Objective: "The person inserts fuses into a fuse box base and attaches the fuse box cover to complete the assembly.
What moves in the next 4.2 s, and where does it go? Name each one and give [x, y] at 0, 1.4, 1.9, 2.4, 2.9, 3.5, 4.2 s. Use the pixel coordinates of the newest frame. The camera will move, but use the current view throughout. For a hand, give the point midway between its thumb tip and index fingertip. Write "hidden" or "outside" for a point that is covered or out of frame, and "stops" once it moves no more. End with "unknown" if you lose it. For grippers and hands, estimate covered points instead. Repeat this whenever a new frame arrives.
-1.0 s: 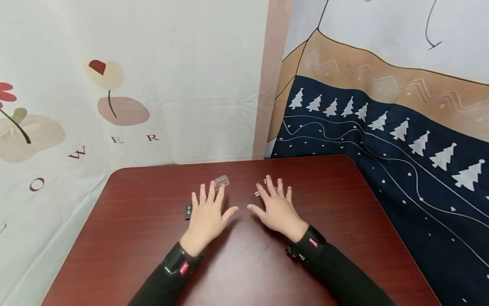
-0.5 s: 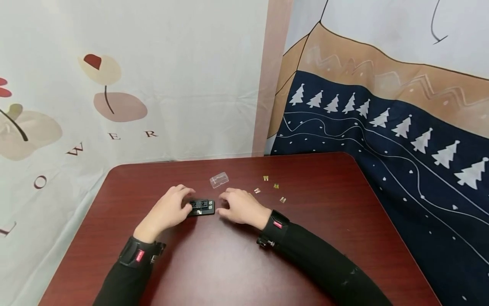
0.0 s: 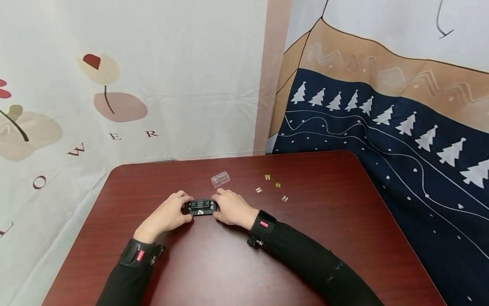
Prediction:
black fuse box base: [201, 207] [248, 204] stops
small orange blade fuse: [285, 198] [285, 198] [285, 198] [285, 198] hidden hidden [258, 190]
left hand: [192, 210] [240, 206] stops
right hand: [213, 209] [258, 205] [260, 198] [284, 190] [285, 203] [285, 201] [260, 191]

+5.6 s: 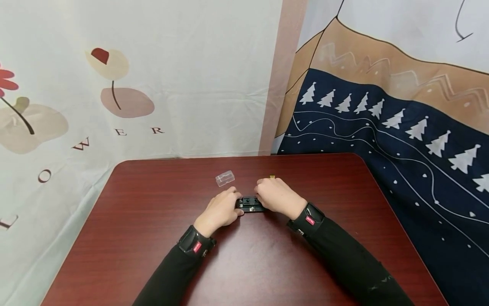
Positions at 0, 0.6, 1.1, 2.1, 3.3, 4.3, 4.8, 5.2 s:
small yellow blade fuse: [284, 186] [284, 186] [284, 186] [284, 186] [282, 186] [264, 192] [258, 199] [257, 200]
right hand: [259, 197] [260, 199] [260, 199] [284, 181] [285, 188] [267, 196] [262, 202] [260, 204]

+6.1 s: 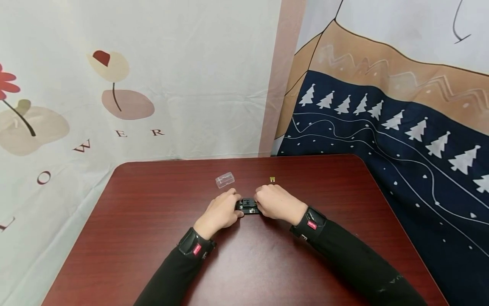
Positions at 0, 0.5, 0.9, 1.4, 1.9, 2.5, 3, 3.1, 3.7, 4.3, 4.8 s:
small yellow blade fuse: [272, 179] [272, 179] [272, 179] [272, 180] [272, 179] [272, 180] [260, 186] [256, 189] [248, 197] hidden hidden
right hand: [259, 205] [264, 201] [278, 184] [275, 179] [272, 179] [273, 180] [261, 189] [258, 191] [250, 199] stops

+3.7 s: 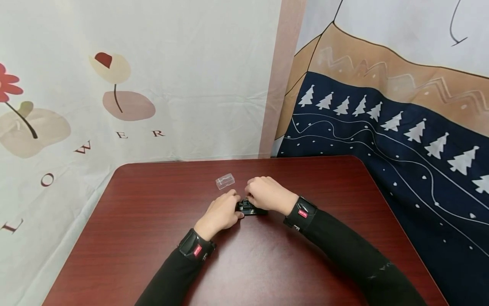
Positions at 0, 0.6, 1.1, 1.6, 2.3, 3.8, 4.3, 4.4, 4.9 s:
right hand: [249, 199] [247, 201] [248, 202] [248, 201] [246, 203] [266, 182] [266, 193] stops

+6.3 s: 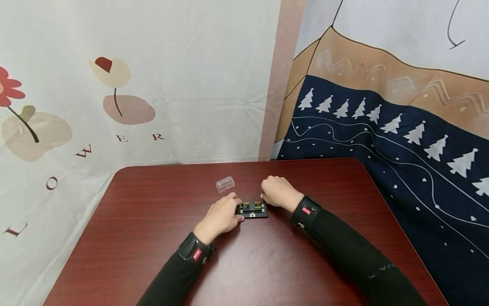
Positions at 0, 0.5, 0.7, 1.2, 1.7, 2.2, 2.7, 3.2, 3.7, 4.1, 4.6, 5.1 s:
black fuse box base: [253, 211] [252, 210] [252, 210] [249, 212] [245, 212] [244, 212] [242, 212] [241, 211] [242, 211] [244, 212] [254, 210] [253, 210]
small amber blade fuse: [262, 196] [262, 192] [259, 192] [248, 201] [245, 204] [245, 205] hidden hidden hidden hidden [247, 207] [247, 207]
left hand: [244, 212] [244, 212] [244, 212] [244, 213] [243, 215] [243, 214] [243, 215] [243, 216] [243, 216] [243, 215] [242, 208] [236, 189]
right hand: [266, 196] [264, 195] [261, 194] [251, 203] [248, 207] [248, 208] [249, 210] [249, 210] [249, 211] [249, 212] [266, 196] [272, 184]

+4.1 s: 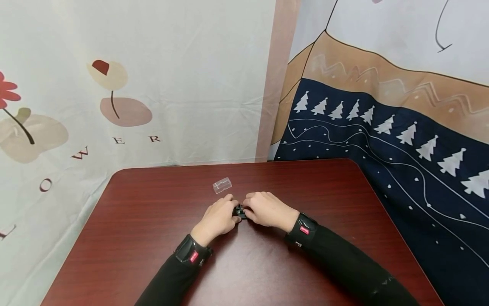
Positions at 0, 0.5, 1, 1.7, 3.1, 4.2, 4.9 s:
black fuse box base: [241, 212] [251, 210] stops
clear plastic fuse box cover: [222, 185] [222, 185] [222, 185] [222, 185] [222, 185] [237, 185] [250, 203]
left hand: [240, 215] [239, 208] [233, 189] [230, 194] [225, 183] [234, 188] [248, 205]
right hand: [245, 212] [262, 196] [269, 184] [272, 189] [260, 205] [261, 211] [261, 211]

